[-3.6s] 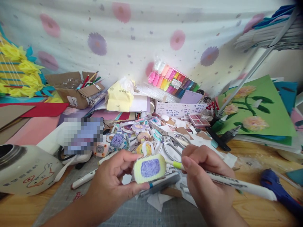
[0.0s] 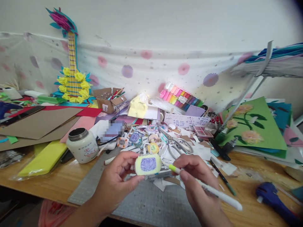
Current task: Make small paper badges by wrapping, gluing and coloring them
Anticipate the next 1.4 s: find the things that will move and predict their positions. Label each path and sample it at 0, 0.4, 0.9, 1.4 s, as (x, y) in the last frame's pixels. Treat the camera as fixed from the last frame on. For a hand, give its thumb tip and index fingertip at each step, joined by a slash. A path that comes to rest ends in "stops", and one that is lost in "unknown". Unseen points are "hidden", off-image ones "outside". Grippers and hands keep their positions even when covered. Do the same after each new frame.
white marker with neon yellow tip: (204, 185) (199, 193) (188, 204) (184, 208)
left hand: (142, 175)/(137, 159) (145, 176)/(137, 161) (150, 177)/(139, 163) (150, 178)/(138, 166)
right hand: (183, 171)/(176, 168) (179, 178)/(176, 184) (173, 193)/(168, 192) (170, 195)/(166, 194)

